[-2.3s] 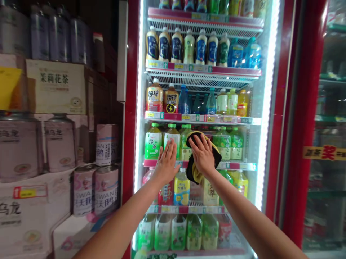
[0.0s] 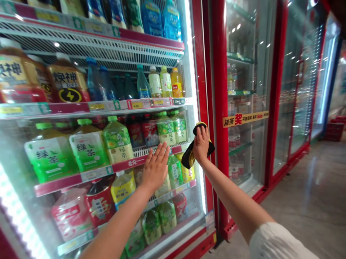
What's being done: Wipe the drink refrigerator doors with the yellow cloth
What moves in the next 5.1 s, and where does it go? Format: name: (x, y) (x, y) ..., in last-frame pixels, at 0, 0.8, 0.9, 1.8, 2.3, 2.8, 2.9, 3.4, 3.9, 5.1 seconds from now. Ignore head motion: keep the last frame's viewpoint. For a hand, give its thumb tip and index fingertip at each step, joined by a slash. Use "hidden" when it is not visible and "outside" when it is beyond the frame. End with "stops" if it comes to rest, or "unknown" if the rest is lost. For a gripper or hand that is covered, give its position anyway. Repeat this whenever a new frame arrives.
yellow and black cloth: (198, 146) (202, 151) (203, 161) (177, 163) (164, 167) (154, 173) (148, 183) (139, 183) (125, 185) (69, 224)
left hand: (166, 165)/(170, 147) (173, 168)/(176, 149) (172, 170)/(176, 151) (157, 184)/(155, 164) (143, 193)/(136, 173) (128, 201)/(120, 180) (123, 204)/(115, 183) (109, 215)/(98, 190) (90, 222)/(71, 198) outside/(26, 234)
right hand: (196, 136)/(195, 126) (201, 146)/(200, 135) (202, 154)/(202, 143) (170, 156)/(165, 145) (157, 161)/(150, 149) (145, 170)/(135, 160) (137, 184)/(123, 177) (127, 182)/(112, 175) (110, 186)/(92, 179) (49, 233)/(8, 238)

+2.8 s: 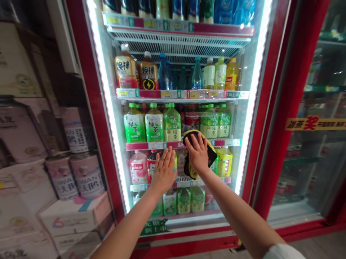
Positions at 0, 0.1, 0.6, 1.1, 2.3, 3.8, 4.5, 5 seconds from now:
yellow and black cloth: (198, 153) (192, 160) (186, 157) (176, 155) (142, 169) (135, 183) (143, 176) (161, 171)
left hand: (176, 168)/(174, 150) (172, 169)/(171, 151) (161, 173)/(159, 153) (150, 173)/(144, 153) (129, 185)/(122, 166) (114, 202)/(96, 184) unknown
right hand: (190, 149)/(184, 139) (183, 158)/(174, 149) (176, 154)/(168, 145) (166, 153)/(156, 144) (132, 170)/(117, 164) (120, 191)/(110, 189) (133, 180)/(119, 175) (154, 171)/(142, 166)

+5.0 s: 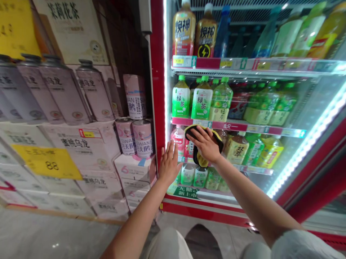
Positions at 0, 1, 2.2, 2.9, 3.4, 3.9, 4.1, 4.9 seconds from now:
yellow and black cloth: (204, 145) (243, 147) (272, 161) (272, 171) (278, 172) (285, 174) (281, 179) (280, 176)
left hand: (180, 161)/(177, 143) (212, 160)/(218, 141) (237, 167)/(246, 149) (243, 171)/(255, 156) (243, 172)/(255, 155) (244, 174)/(254, 156) (246, 174)/(255, 156) (249, 169)/(260, 155)
right hand: (196, 144)/(186, 137) (235, 144)/(229, 134) (273, 155)/(275, 145) (271, 165)/(279, 153) (278, 168)/(284, 155) (284, 170)/(298, 160) (284, 174)/(297, 166) (283, 167)/(298, 161)

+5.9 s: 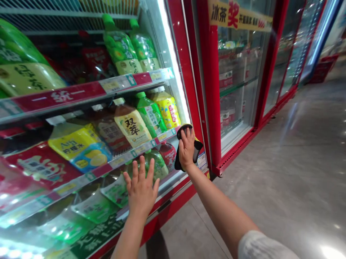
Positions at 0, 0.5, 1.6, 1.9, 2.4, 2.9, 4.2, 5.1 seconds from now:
yellow and black cloth: (188, 147) (181, 152) (159, 174) (141, 172) (132, 173) (131, 183) (66, 221) (41, 238)
left hand: (159, 179)/(153, 160) (152, 188)/(147, 168) (117, 222)/(111, 199) (112, 226)/(106, 202) (103, 226)/(83, 210) (88, 235)/(61, 221) (64, 255)/(13, 258) outside
right hand: (181, 142)/(180, 131) (175, 146)/(167, 138) (149, 181)/(138, 179) (129, 169)/(119, 158) (119, 171)/(111, 158) (115, 186)/(102, 178) (45, 230)/(7, 232) (22, 253)/outside

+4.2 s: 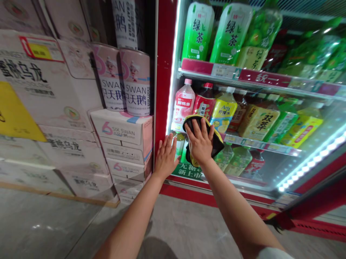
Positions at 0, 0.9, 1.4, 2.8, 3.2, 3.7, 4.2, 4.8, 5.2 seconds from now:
yellow and black cloth: (202, 141) (191, 139) (182, 135) (179, 156) (181, 160) (202, 161) (229, 161) (249, 166) (250, 164)
left hand: (179, 155)/(176, 138) (167, 157)/(160, 140) (162, 165)/(162, 148) (157, 173)/(156, 158) (161, 168)/(159, 153) (178, 161)/(181, 146) (197, 163)/(204, 151) (214, 167)/(224, 157) (241, 179)/(240, 161)
right hand: (190, 137)/(185, 125) (180, 139)/(170, 130) (171, 133)/(161, 125) (167, 157)/(157, 152) (172, 160)/(163, 154) (194, 159)/(185, 151) (221, 157)/(214, 148) (243, 161)/(237, 151) (258, 155)/(252, 143)

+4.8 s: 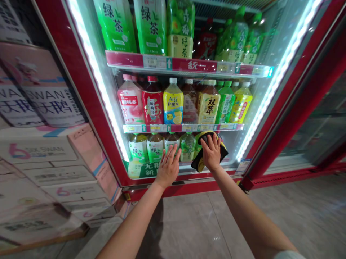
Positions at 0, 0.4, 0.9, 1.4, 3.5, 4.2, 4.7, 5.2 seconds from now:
yellow and black cloth: (209, 151) (204, 150) (210, 157) (200, 160) (206, 157) (202, 149) (210, 133) (206, 143)
left hand: (176, 162)/(181, 150) (200, 166)/(197, 149) (197, 158)/(201, 155) (188, 149)/(184, 144) (200, 144)/(197, 142) (192, 143)/(189, 140) (184, 148)/(188, 142) (185, 152)/(191, 139)
right hand: (203, 148)/(197, 140) (208, 140)/(203, 131) (210, 135)/(211, 126) (207, 147)/(207, 130) (203, 150)/(199, 141) unknown

